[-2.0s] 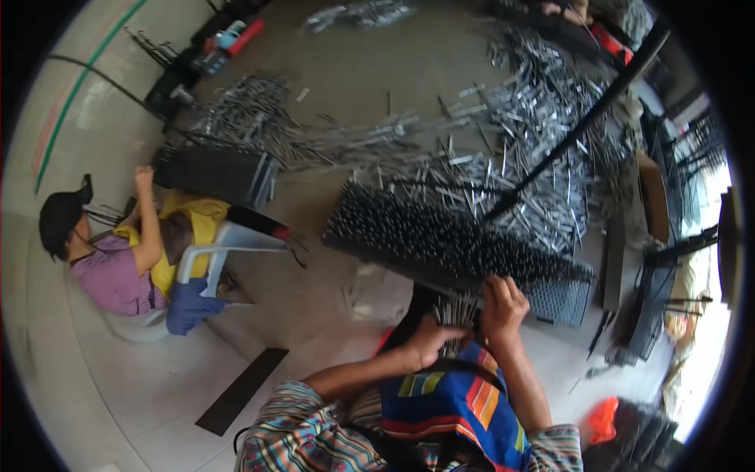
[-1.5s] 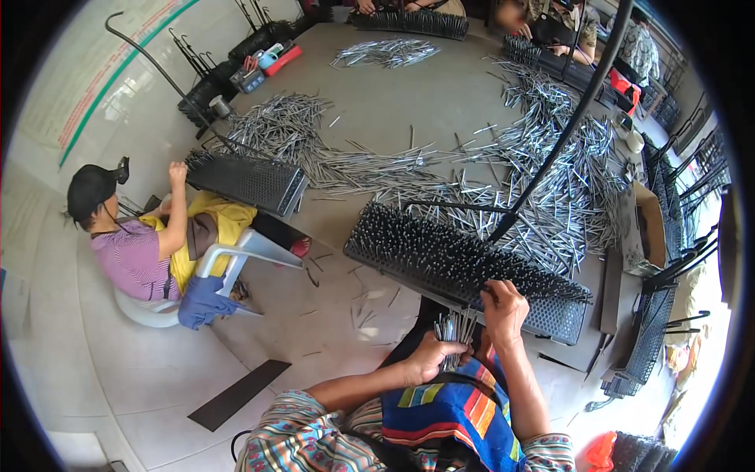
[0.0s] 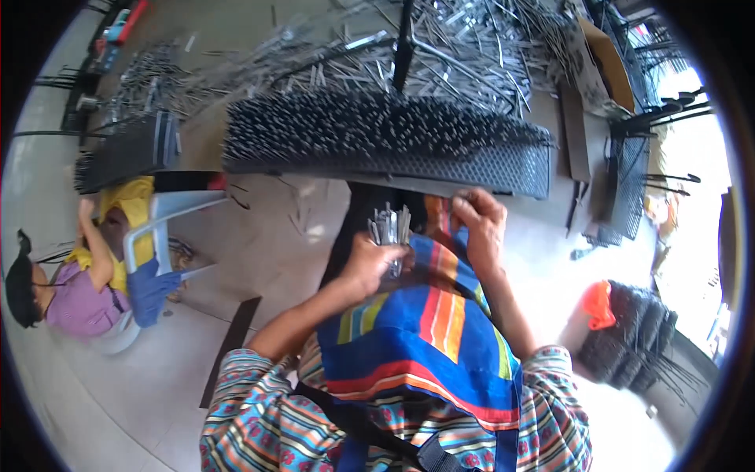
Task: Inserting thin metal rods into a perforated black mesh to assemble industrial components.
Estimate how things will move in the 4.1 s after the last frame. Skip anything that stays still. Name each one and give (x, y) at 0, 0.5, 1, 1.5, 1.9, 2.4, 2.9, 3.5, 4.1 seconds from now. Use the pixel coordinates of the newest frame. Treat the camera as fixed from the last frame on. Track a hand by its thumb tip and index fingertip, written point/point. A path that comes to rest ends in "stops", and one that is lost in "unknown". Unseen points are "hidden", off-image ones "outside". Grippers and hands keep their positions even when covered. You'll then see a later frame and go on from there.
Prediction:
bundle of thin metal rods: (390, 232) (394, 227) (399, 223) (394, 214) (389, 217) (393, 212) (400, 220) (407, 225) (391, 229)
left hand: (407, 249)/(408, 246) (411, 240)/(412, 237) (416, 235)/(416, 227) (413, 228)/(414, 217) (411, 227)/(412, 216) (418, 227)/(419, 218) (420, 231)/(421, 221) (426, 237)/(428, 231) (408, 240)/(413, 232)
right hand: (453, 203)/(452, 209) (451, 168)/(447, 161) (442, 170)/(438, 162) (430, 163)/(431, 156) (445, 182)/(443, 182) (454, 169)/(455, 161) (447, 165)/(446, 160) (430, 207)/(429, 206) (446, 207)/(446, 212)

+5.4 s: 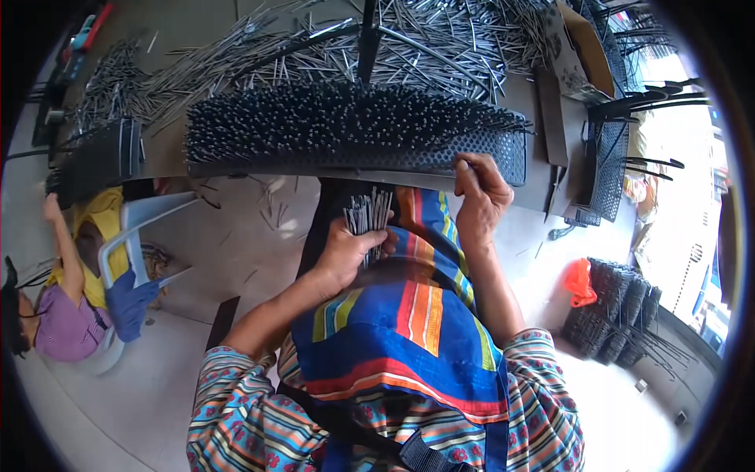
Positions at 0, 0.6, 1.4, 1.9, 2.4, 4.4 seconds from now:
bundle of thin metal rods: (369, 219) (380, 213) (369, 221) (371, 212) (369, 225) (334, 212)
left hand: (385, 234)/(389, 221) (400, 227)/(398, 217) (389, 231)/(389, 225) (388, 225)/(388, 219) (390, 244)/(391, 234) (353, 219)/(354, 208)
right hand: (460, 164)/(457, 159) (439, 163)/(440, 157) (432, 162)/(435, 161) (427, 161)/(428, 158) (432, 172)/(433, 164) (352, 152)/(347, 143)

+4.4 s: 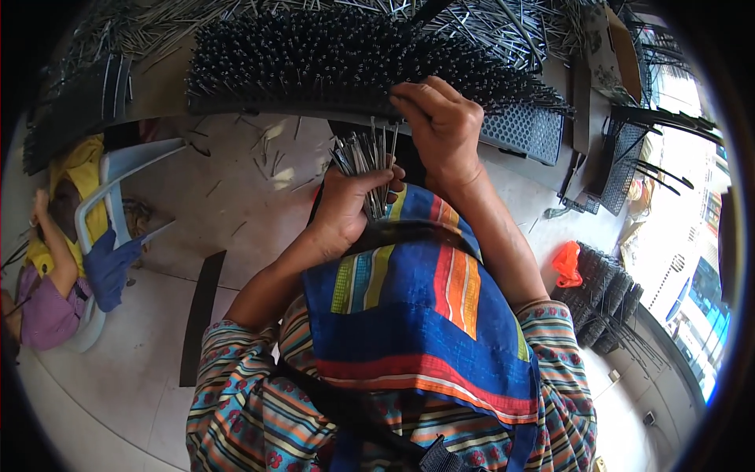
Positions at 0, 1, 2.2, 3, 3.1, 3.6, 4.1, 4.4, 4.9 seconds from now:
bundle of thin metal rods: (367, 163) (376, 167) (376, 159) (374, 160) (379, 162) (396, 189) (392, 174) stops
left hand: (390, 173)/(390, 160) (399, 180)/(404, 164) (396, 164)/(399, 159) (401, 163)/(404, 148) (404, 168)/(408, 156) (410, 204)/(417, 191) (410, 186)/(413, 179) (411, 185)/(411, 179) (420, 178)/(422, 165)
right hand: (404, 98)/(402, 88) (408, 140)/(407, 126) (424, 97)/(424, 88) (406, 148)/(408, 126) (403, 151)/(403, 143) (459, 106)/(460, 100) (455, 110)/(456, 101) (443, 110)/(446, 100) (422, 157)/(422, 156)

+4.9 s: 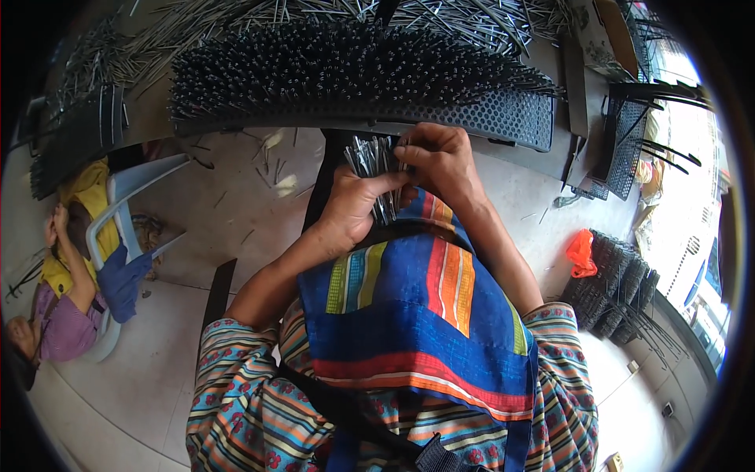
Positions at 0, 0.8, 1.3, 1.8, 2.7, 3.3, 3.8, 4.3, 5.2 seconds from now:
bundle of thin metal rods: (376, 168) (398, 187) (396, 184) (392, 185) (400, 157) (422, 159) (415, 159) (412, 159) (409, 161)
left hand: (401, 172)/(403, 159) (411, 205)/(412, 194) (408, 203)/(412, 192) (404, 199)/(408, 190) (426, 169)/(429, 156) (440, 175)/(445, 159) (435, 173)/(438, 160) (432, 172)/(435, 157) (427, 175)/(433, 153)
right hand: (401, 150)/(402, 149) (446, 114)/(449, 107) (458, 104)/(459, 98) (441, 102)/(444, 98) (432, 142)/(432, 138) (487, 105)/(491, 103) (467, 102)/(471, 93) (471, 110)/(466, 81) (471, 122)/(479, 100)

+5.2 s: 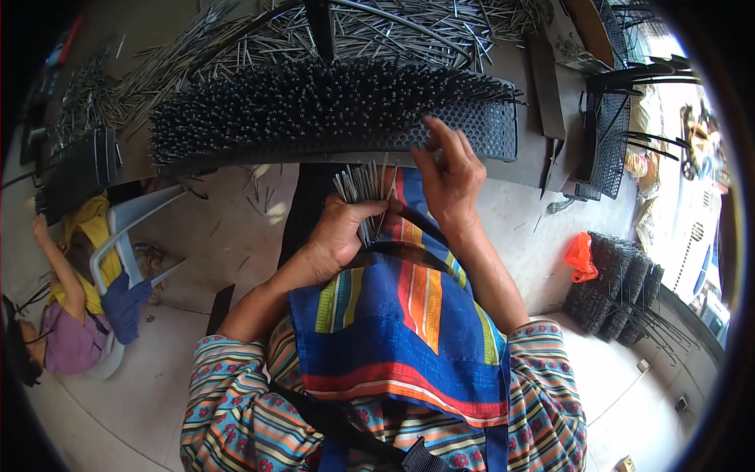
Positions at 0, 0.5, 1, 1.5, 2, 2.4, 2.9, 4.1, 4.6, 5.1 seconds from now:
bundle of thin metal rods: (366, 192) (359, 191) (360, 191) (369, 190) (369, 186) (364, 195) (364, 195) (358, 192) (353, 192) (350, 192)
left hand: (384, 205)/(390, 182) (379, 202)/(384, 187) (390, 220)/(398, 203) (392, 202)/(395, 196) (387, 197)/(391, 182) (387, 204)/(392, 192) (383, 209)/(387, 190) (375, 203)/(378, 194) (373, 199)/(374, 189) (377, 197)/(382, 186)
right hand: (421, 148)/(425, 125) (422, 143)/(425, 135) (417, 143)/(416, 137) (412, 136)/(415, 136) (429, 136)/(432, 139) (427, 133)/(436, 138) (390, 184)/(389, 182) (400, 130)/(400, 122) (389, 145)/(383, 129) (411, 151)/(408, 149)

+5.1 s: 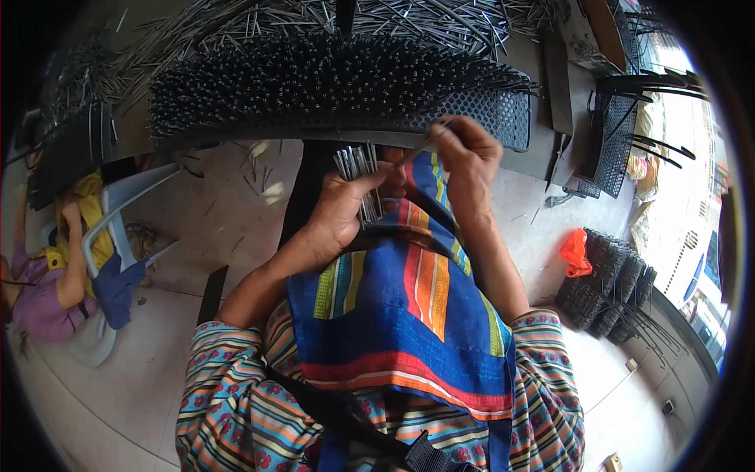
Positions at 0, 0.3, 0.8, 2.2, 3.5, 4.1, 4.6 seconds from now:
bundle of thin metal rods: (360, 171) (368, 176) (363, 172) (347, 174) (456, 180) (416, 173) (440, 181)
black perforated mesh rack with hook: (341, 88) (341, 88) (341, 88) (340, 69) (387, 89) stops
left hand: (388, 178)/(394, 167) (388, 181)/(396, 174) (385, 178)/(395, 171) (361, 174)/(367, 161) (467, 194)/(473, 183) (427, 194)/(434, 182) (450, 196)/(458, 193)
right hand: (428, 133)/(425, 131) (443, 112)/(445, 105) (432, 114)/(435, 104) (487, 144)/(488, 149) (489, 184)/(487, 174) (471, 172)/(465, 169) (462, 174)/(460, 174)

